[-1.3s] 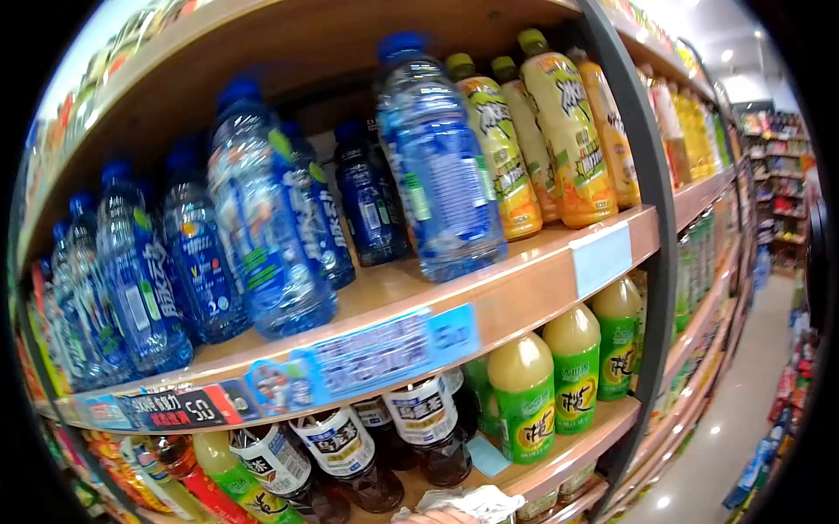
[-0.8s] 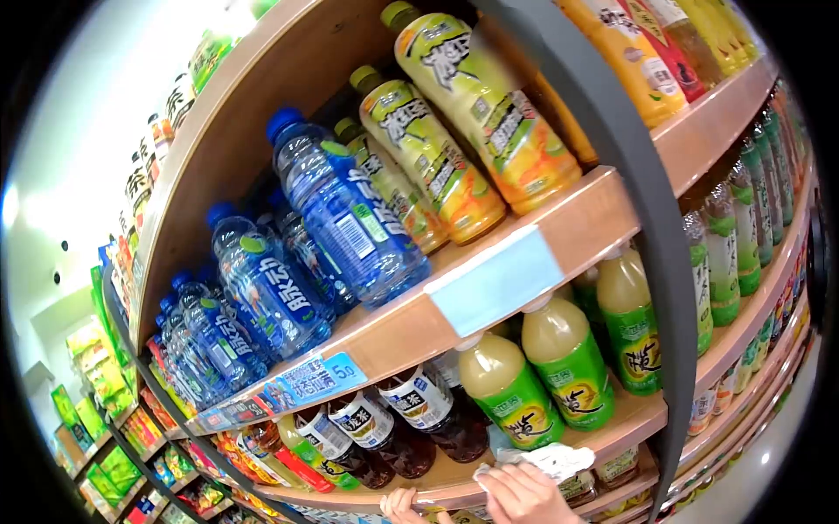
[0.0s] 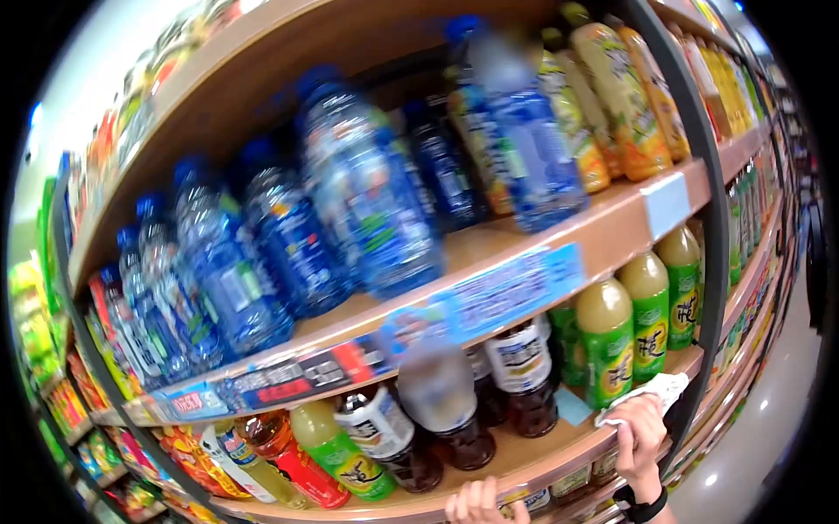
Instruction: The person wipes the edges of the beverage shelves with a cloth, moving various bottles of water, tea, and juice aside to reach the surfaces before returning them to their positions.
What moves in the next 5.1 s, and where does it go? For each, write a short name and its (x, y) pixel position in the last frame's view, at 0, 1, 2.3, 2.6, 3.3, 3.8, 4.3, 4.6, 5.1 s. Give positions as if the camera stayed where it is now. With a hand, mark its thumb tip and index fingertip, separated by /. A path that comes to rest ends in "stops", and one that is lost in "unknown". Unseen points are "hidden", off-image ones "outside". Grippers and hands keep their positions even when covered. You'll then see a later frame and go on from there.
white wiping cloth: (649, 396) (530, 468) (678, 373) (679, 375) (577, 458) (533, 473) (558, 453) (583, 438) (678, 365)
left hand: (512, 496)/(489, 476) (516, 509)/(514, 480) (518, 492)/(508, 480) (513, 493)/(499, 480) (509, 509)/(497, 477) (509, 505)/(501, 481) (497, 488)/(483, 483) (506, 475)/(485, 477) (506, 482)/(479, 479)
right hand: (621, 424)/(613, 420) (499, 486)/(497, 478) (654, 409)/(650, 398) (651, 405)/(646, 402) (537, 466)/(533, 462) (492, 486)/(491, 480) (502, 495)/(497, 478) (545, 483)/(538, 459) (653, 406)/(645, 393)

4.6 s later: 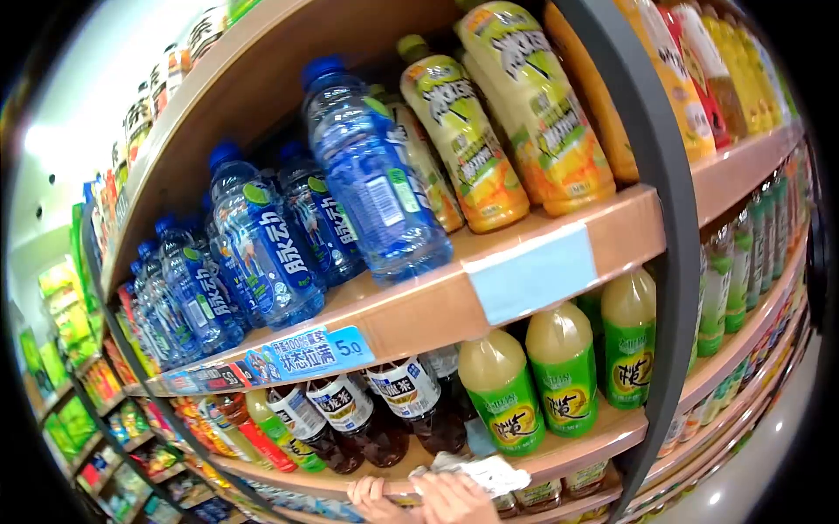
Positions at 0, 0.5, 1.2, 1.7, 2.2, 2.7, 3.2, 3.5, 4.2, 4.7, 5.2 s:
white wiping cloth: (477, 473) (602, 435) (487, 472) (416, 481) (453, 476) (617, 418) (608, 424) (479, 466) (390, 477) (484, 465) (605, 430)
left hand: (409, 481)/(381, 477) (409, 487)/(380, 478) (397, 503)/(392, 480) (392, 498)/(390, 488) (404, 475)/(372, 477) (411, 476)/(373, 473) (406, 489)/(378, 474) (403, 498)/(385, 479) (392, 499)/(382, 482) (387, 501)/(374, 482) (397, 505)/(381, 480)
right hand: (426, 501)/(420, 479) (556, 470)/(545, 455) (466, 479)/(465, 474) (382, 486)/(384, 476) (404, 490)/(406, 469) (599, 447)/(592, 432) (592, 439)/(582, 432) (466, 475)/(460, 465) (380, 481)/(377, 470) (458, 481)/(444, 468) (587, 443)/(578, 433)

